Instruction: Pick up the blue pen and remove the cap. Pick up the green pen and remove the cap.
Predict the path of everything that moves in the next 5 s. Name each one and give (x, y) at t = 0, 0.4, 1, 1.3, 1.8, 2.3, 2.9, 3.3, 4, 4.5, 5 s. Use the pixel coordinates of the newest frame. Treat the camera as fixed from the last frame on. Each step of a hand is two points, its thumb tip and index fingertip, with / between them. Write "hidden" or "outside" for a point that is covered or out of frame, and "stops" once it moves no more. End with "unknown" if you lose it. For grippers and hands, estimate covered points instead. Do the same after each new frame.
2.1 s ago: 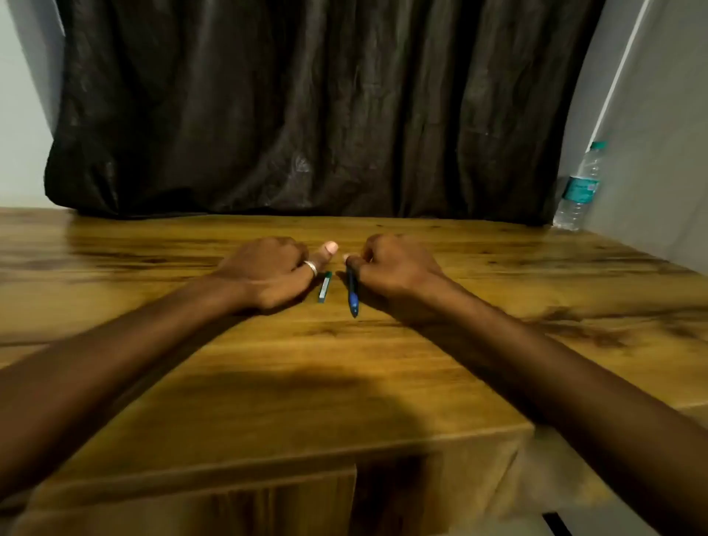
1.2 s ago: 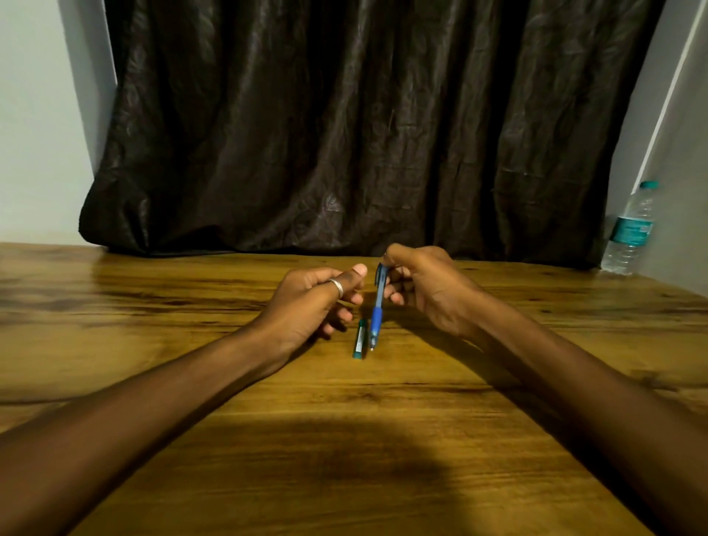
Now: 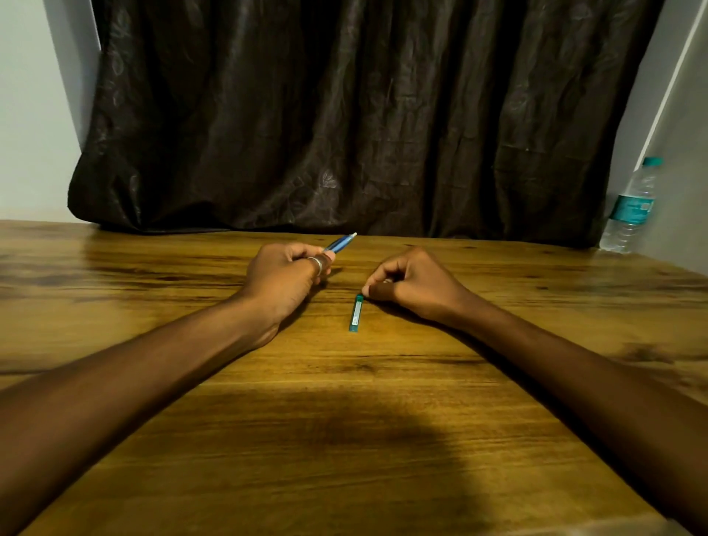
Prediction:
blue mechanical pencil: (334, 249) (337, 249) (348, 252) (350, 256) (342, 254) (340, 254) (340, 252) (334, 243) (310, 219) (319, 237) (319, 249)
green lead case with white label: (356, 313) (356, 313) (356, 313) (356, 313) (356, 313) (356, 313) (356, 313) (356, 313) (352, 281) (346, 253) (349, 257)
small translucent gray pencil cap: (371, 276) (370, 290) stops
tiny white pencil eraser: (354, 234) (357, 236) (376, 236) (377, 242) (377, 288) (378, 294) stops
small green lead case cap: (360, 297) (360, 297) (360, 297) (360, 297) (360, 297) (360, 297) (360, 297) (360, 297) (357, 265) (353, 233) (364, 250)
left hand: (328, 252)/(333, 251) (332, 252)/(337, 250) (344, 257)/(349, 250) (347, 259)/(352, 250) (338, 256)/(342, 251) (337, 255)/(341, 250) (337, 255)/(341, 248) (329, 247)/(335, 242) (316, 230)/(318, 222) (352, 258)/(352, 256) (344, 262)/(350, 255)
right hand: (364, 290)/(365, 295) (371, 287)/(369, 288) (384, 241)/(375, 243) (387, 242)/(378, 242) (383, 281)/(380, 289) (383, 290)/(379, 295) (387, 284)/(378, 287) (345, 324)/(344, 278) (333, 307)/(352, 226) (327, 282)/(361, 192) (366, 245)/(359, 246)

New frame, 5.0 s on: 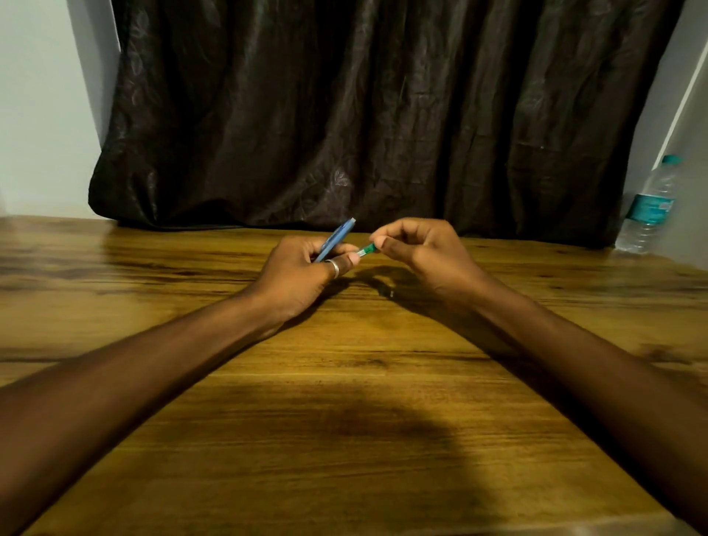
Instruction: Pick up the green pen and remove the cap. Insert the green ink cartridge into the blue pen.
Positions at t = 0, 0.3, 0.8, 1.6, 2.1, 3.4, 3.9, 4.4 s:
blue mechanical pencil: (331, 244) (330, 246) (333, 247) (326, 241) (302, 231) (324, 238) (304, 219) (305, 219)
green lead case with white label: (361, 253) (357, 258) (359, 261) (350, 258) (326, 238) (349, 243) (334, 233) (336, 234)
small green lead case cap: (375, 246) (371, 252) (372, 256) (378, 248) hidden (350, 298) stops
left hand: (355, 258)/(361, 251) (353, 260)/(356, 254) (354, 260)/(357, 258) (343, 255)/(348, 255) (321, 235)/(326, 238) (344, 239)/(348, 231) (339, 227)/(326, 209) (337, 229)/(325, 212)
right hand: (377, 242)/(370, 242) (375, 249)/(368, 252) (376, 256)/(370, 256) (382, 249)/(374, 251) (343, 280)/(346, 280) (368, 238)/(361, 226) (360, 258)/(355, 247) (364, 257)/(362, 245)

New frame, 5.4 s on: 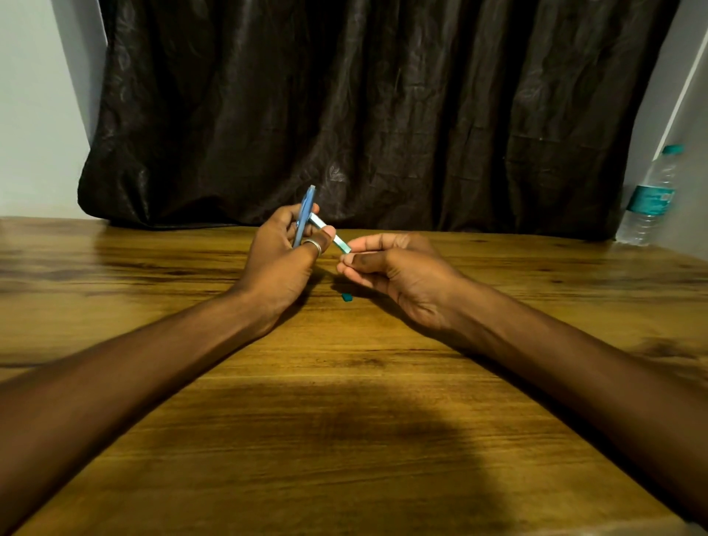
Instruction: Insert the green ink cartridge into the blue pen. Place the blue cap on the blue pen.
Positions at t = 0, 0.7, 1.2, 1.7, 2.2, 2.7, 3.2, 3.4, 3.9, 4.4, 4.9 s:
blue mechanical pencil: (303, 219) (302, 219) (324, 235) (329, 244) (322, 247) (320, 271) (336, 234) (337, 243) (342, 248) stops
green lead case with white label: (331, 233) (331, 235) (355, 250) (354, 256) (341, 256) (333, 286) (314, 292) stops
thin pencil lead: hidden hidden hidden (367, 244) (381, 238) (392, 239) (391, 235) (385, 230) (372, 230) stops
left hand: (331, 230)/(321, 206) (332, 232)/(321, 211) (348, 252)/(351, 249) (355, 263)/(352, 253) (342, 256)/(336, 258) (334, 286)/(322, 290) (336, 235)/(346, 235) (337, 245)/(352, 241) (339, 245)/(362, 233) stops
right hand: (351, 266)/(346, 251) (355, 261)/(351, 246) (374, 242)/(370, 224) (374, 244)/(372, 227) (410, 227)/(410, 211) (414, 230)/(415, 215) (415, 224)/(415, 208) (412, 221)/(413, 203) (396, 220)/(400, 202) (395, 216)/(400, 197) (391, 221)/(393, 200)

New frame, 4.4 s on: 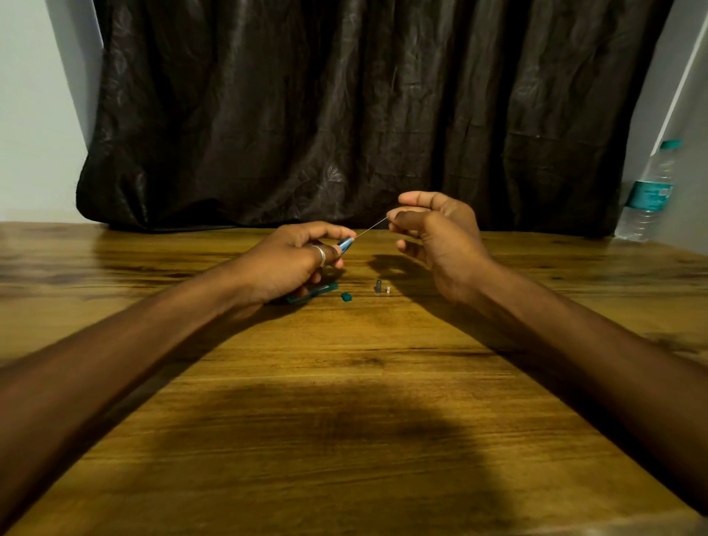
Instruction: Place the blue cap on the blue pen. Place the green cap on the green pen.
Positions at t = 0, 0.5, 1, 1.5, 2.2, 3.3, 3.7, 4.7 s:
blue mechanical pencil: (342, 248) (344, 247) (344, 243) (307, 251) (302, 250) (312, 244) (315, 237) (318, 237)
green lead case with white label: (314, 293) (314, 293) (314, 293) (314, 293) (323, 263) (339, 255) (343, 247) (345, 250)
small green lead case cap: (346, 296) (346, 296) (346, 296) (346, 296) (346, 296) (357, 250) (359, 243) (355, 248)
thin pencil lead: (371, 228) (369, 228) (355, 232) hidden hidden hidden hidden hidden
left hand: (338, 245)/(360, 231) (340, 248)/(362, 233) (340, 243)/(353, 233) (335, 271)/(326, 270) (324, 260)/(316, 268) (336, 254)/(332, 258) (338, 249)/(337, 245) (340, 252)/(341, 241)
right hand: (393, 215)/(398, 195) (389, 220)/(391, 199) (367, 233)/(366, 217) (367, 245)/(363, 235) (356, 265)/(350, 261) (362, 257)/(362, 235) (369, 248)/(368, 230) (364, 250)/(367, 234)

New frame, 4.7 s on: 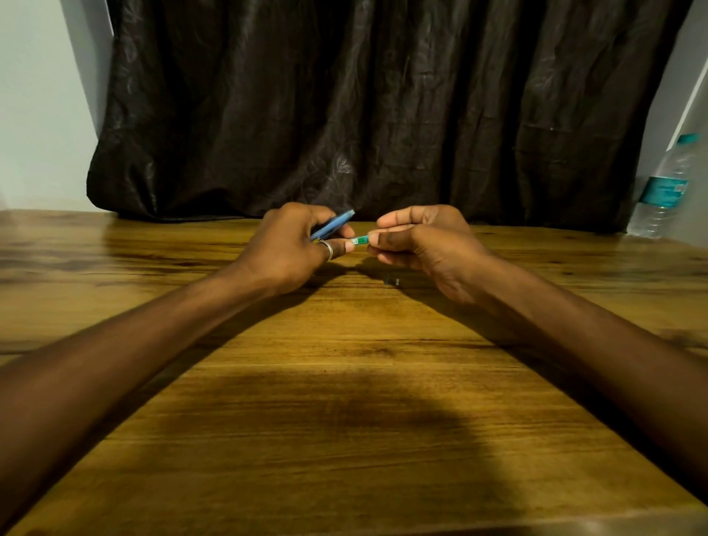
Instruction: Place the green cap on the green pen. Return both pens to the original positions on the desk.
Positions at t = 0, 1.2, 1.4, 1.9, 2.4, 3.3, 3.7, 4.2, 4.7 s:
blue mechanical pencil: (329, 228) (331, 263) (331, 262) (329, 247) (329, 246) (361, 236) stops
green lead case with white label: (356, 241) (353, 281) stops
tiny white pencil eraser: (398, 282) (398, 282) (398, 282) (398, 282) (397, 280) (377, 223) (373, 226) hidden hidden
small green lead case cap: (366, 239) (369, 281) stops
left hand: (351, 243)/(352, 233) (344, 282)/(353, 267) (345, 282)/(354, 266) (352, 261)/(350, 251) (354, 262)/(350, 251) (355, 234)/(370, 245) (358, 230)/(378, 236) (356, 238)/(364, 258) (356, 238)/(369, 256)
right hand: (374, 241)/(378, 226) (386, 235)/(392, 222) (388, 238)/(391, 225) (388, 270)/(380, 265) (402, 282)/(390, 271) (385, 226)/(386, 205) (380, 228)/(381, 208) (378, 230)/(381, 212) (373, 232)/(378, 218)

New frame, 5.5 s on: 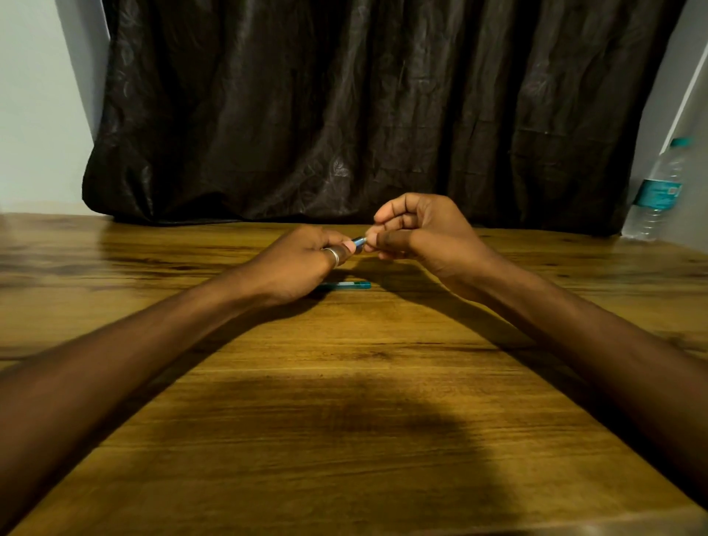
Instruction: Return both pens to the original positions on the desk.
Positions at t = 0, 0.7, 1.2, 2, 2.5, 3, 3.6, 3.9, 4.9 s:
blue mechanical pencil: (358, 242) (346, 247) (351, 250) (362, 246) (362, 243) (364, 238) (377, 227) (382, 230) (389, 236)
small translucent gray pencil cap: hidden (382, 270) (382, 253) (370, 241) (369, 240) (388, 221) (394, 171) (400, 174) (407, 179)
left hand: (351, 244)/(364, 264) (345, 246)/(353, 255) (349, 249)/(359, 246) (357, 247)/(366, 245) (357, 246)/(362, 236) (353, 249)/(363, 250) (369, 229)/(381, 260) (335, 192)/(386, 274) (353, 195)/(396, 284)
right hand: (374, 239)/(375, 221) (382, 265)/(383, 257) (385, 258)/(380, 253) (378, 246)/(373, 237) (373, 243)/(368, 231) (389, 216)/(389, 204) (395, 162)/(368, 178) (397, 164)/(374, 180) (404, 173)/(382, 181)

